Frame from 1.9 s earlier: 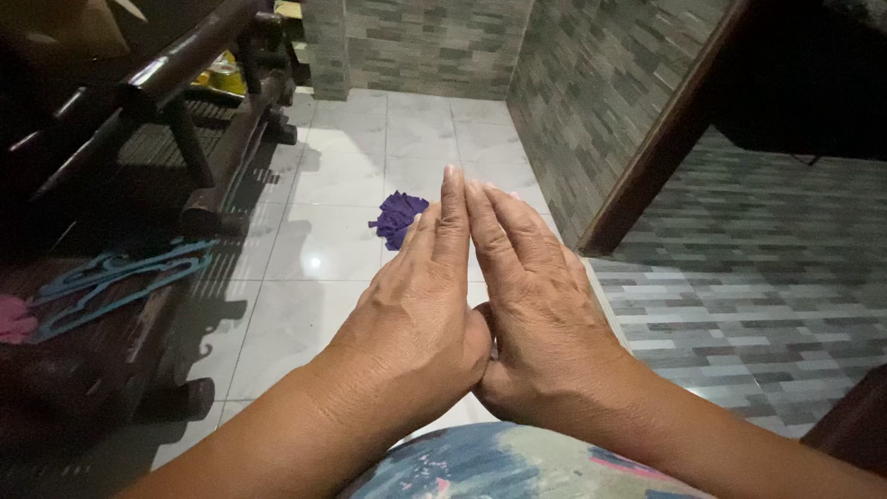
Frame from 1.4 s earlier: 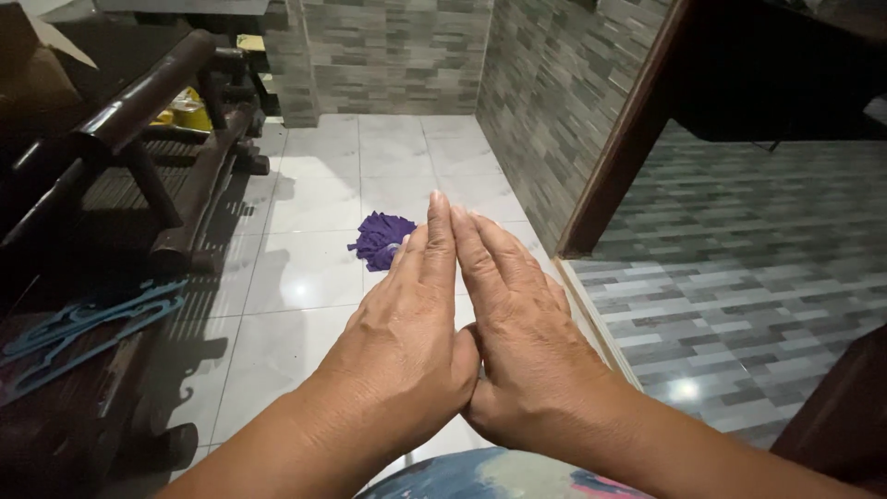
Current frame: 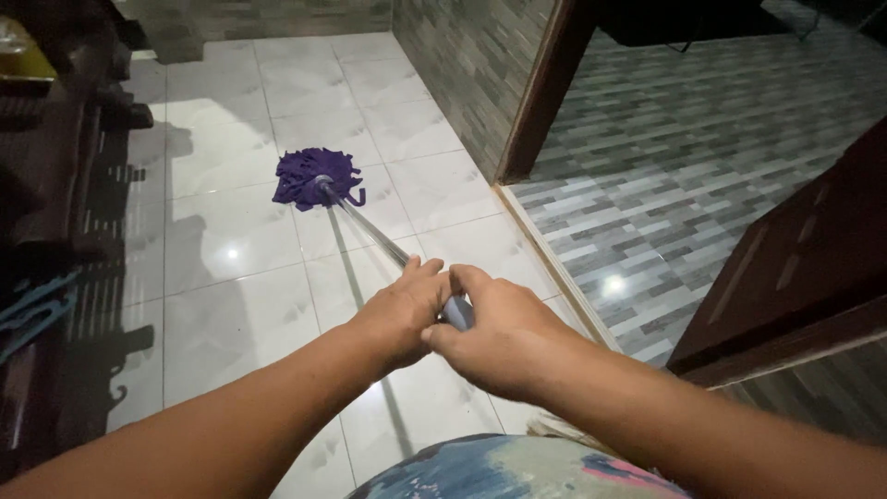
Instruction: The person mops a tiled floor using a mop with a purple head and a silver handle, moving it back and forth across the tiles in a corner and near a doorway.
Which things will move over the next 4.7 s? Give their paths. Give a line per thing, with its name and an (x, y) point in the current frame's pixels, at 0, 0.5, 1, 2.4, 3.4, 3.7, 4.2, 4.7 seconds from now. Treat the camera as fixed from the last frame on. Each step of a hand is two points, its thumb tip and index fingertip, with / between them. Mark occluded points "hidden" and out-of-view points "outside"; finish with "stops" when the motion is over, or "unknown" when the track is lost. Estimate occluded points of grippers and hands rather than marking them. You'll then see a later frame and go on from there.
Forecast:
mop with purple head and silver handle: (367, 227) (490, 208) (558, 152) (554, 92) (477, 13) outside (504, 27) (575, 68)
left hand: (448, 339)/(459, 314) (551, 283)/(565, 259) (593, 245)/(602, 233) (677, 196)/(689, 175) (540, 89)/(556, 73) (493, 52)/(509, 35) (572, 103)/(569, 98) (726, 139)/(713, 141)
right hand: (421, 331)/(452, 260) (655, 286)/(640, 273) (661, 249)/(663, 247) (686, 159)/(681, 179) (540, 79)/(552, 91) (498, 47)/(495, 50) (566, 73)/(572, 89) (739, 132)/(745, 152)

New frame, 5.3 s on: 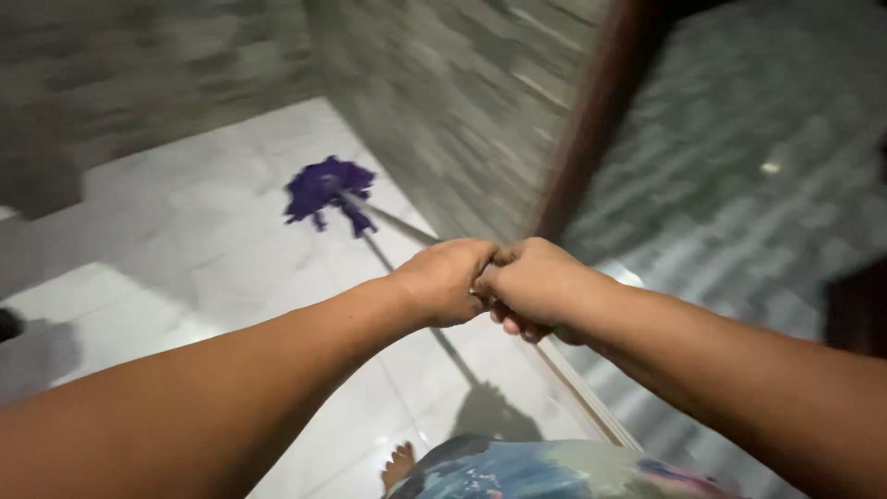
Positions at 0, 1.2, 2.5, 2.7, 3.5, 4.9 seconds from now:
mop with purple head and silver handle: (391, 220) (477, 263) (325, 81) (325, 82) (452, 193) (227, 160)
left hand: (490, 302)/(498, 263) (702, 421)/(709, 383) (349, 143)/(346, 96) (330, 148)/(329, 107) (656, 316)/(628, 286) (284, 229)/(309, 176)
right hand: (480, 285)/(481, 300) (723, 412)/(719, 417) (368, 94)/(373, 98) (365, 101)/(375, 106) (685, 305)/(664, 291) (316, 224)/(320, 211)

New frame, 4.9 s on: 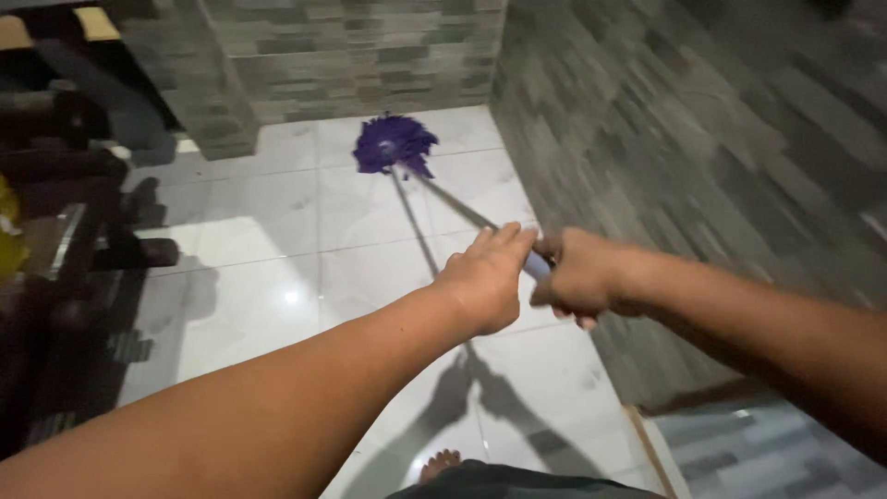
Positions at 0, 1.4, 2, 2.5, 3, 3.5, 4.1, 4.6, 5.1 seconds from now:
mop with purple head and silver handle: (450, 201) (284, 289) (305, 275) (420, 327) (308, 270) (268, 206) (436, 332) (387, 304) (309, 197)
left hand: (494, 294)/(529, 237) (420, 351)/(411, 308) (428, 372)/(434, 310) outside/(647, 498) (390, 381)/(400, 325) (341, 322)/(345, 258) outside/(664, 490) (515, 448)/(521, 418) (333, 323)/(336, 256)
right hand: (531, 299)/(527, 277) (428, 363)/(429, 335) (480, 364)/(484, 346) outside (407, 347)/(408, 358) (374, 263)/(375, 269) outside (526, 447)/(520, 452) (376, 232)/(376, 238)

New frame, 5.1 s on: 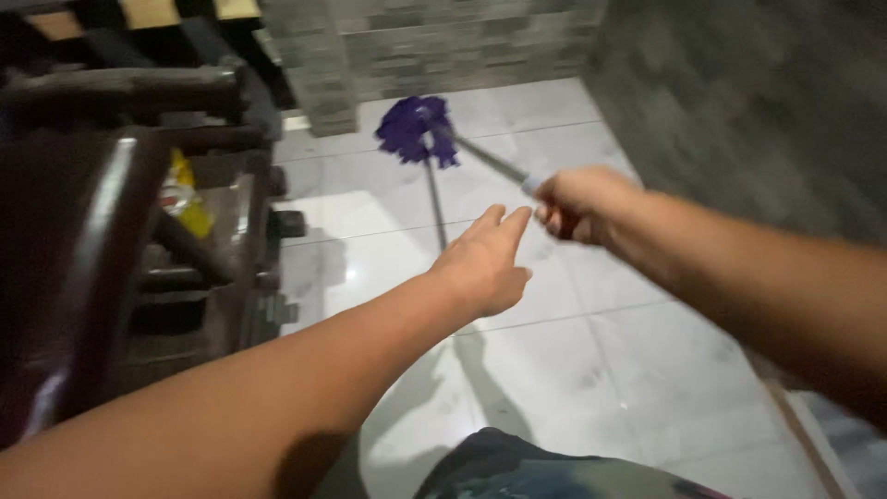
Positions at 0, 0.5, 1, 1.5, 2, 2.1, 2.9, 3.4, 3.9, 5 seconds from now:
mop with purple head and silver handle: (480, 154) (550, 185) (797, 406) (845, 461) (699, 236) (693, 207) outside outside outside outside
left hand: (523, 277)/(523, 211) (632, 292)/(644, 225) outside outside (749, 388)/(787, 332) (741, 351)/(771, 291) outside unknown
right hand: (543, 192)/(543, 198) (651, 256)/(664, 283) outside outside (775, 347)/(777, 369) (759, 303)/(763, 324) outside unknown

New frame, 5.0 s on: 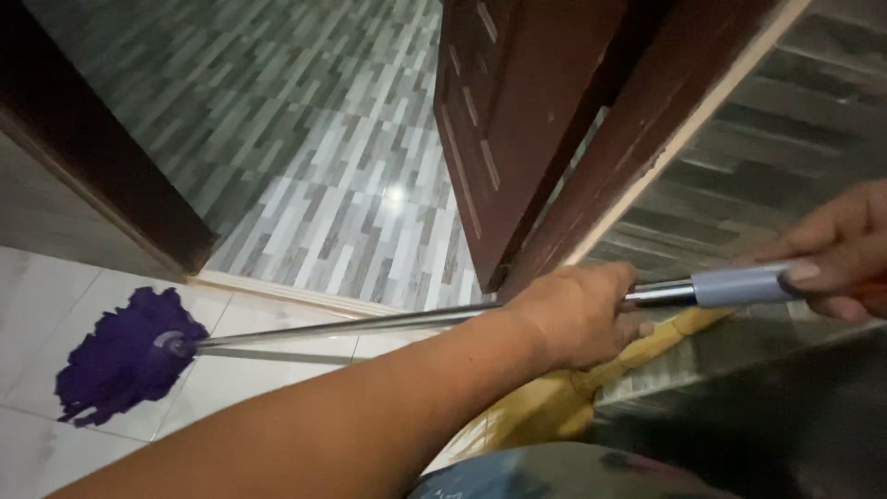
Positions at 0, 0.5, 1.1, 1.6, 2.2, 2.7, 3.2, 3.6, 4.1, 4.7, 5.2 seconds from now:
mop with purple head and silver handle: (346, 327) (31, 347) outside (180, 318) (216, 309) outside outside outside outside outside outside
left hand: (644, 331)/(615, 302) (281, 329)/(263, 301) (124, 342)/(82, 291) (442, 315)/(442, 271) (483, 313)/(472, 280) (74, 316)/(13, 256) outside (231, 436)/(213, 374) (221, 455)/(219, 399) outside outside
right hand: (776, 287)/(743, 280) (309, 301)/(322, 311) (85, 289)/(135, 301) (472, 280)/(498, 308) (509, 273)/(501, 277) outside/(45, 304) outside (210, 456)/(202, 414) (254, 454)/(245, 405) outside outside

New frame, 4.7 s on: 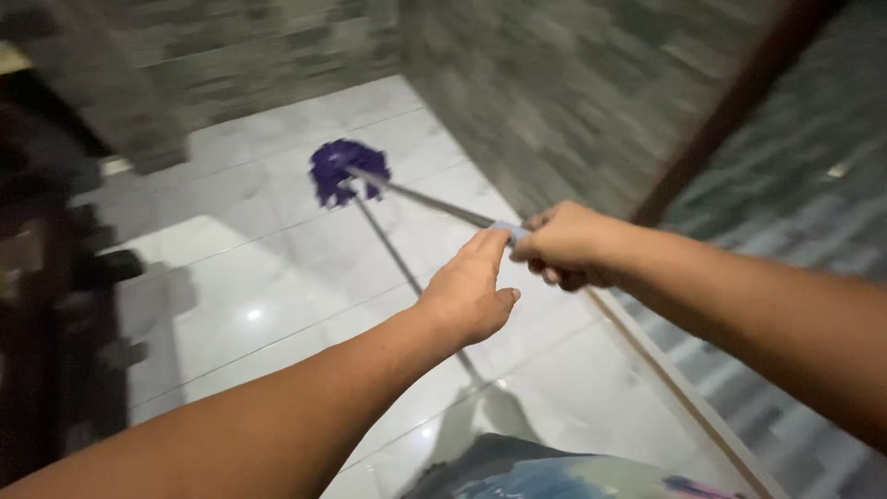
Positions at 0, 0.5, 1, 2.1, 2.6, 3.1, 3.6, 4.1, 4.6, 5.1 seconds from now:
mop with purple head and silver handle: (413, 195) (387, 218) (551, 374) (282, 209) (310, 253) (466, 379) (406, 330) (256, 220) (290, 229) (450, 270)
left hand: (512, 298)/(505, 247) (496, 322)/(506, 276) outside (373, 305)/(382, 256) (413, 342)/(434, 306) outside (613, 424)/(602, 400) (369, 304)/(352, 235) (416, 292)/(405, 248) (662, 336)/(629, 304)
right hand: (512, 253)/(521, 258) (505, 310)/(505, 305) outside (376, 260)/(387, 271) (428, 358)/(427, 348) outside (631, 420)/(641, 436) (360, 244)/(372, 270) (416, 272)/(430, 294) (802, 328)/(782, 323)

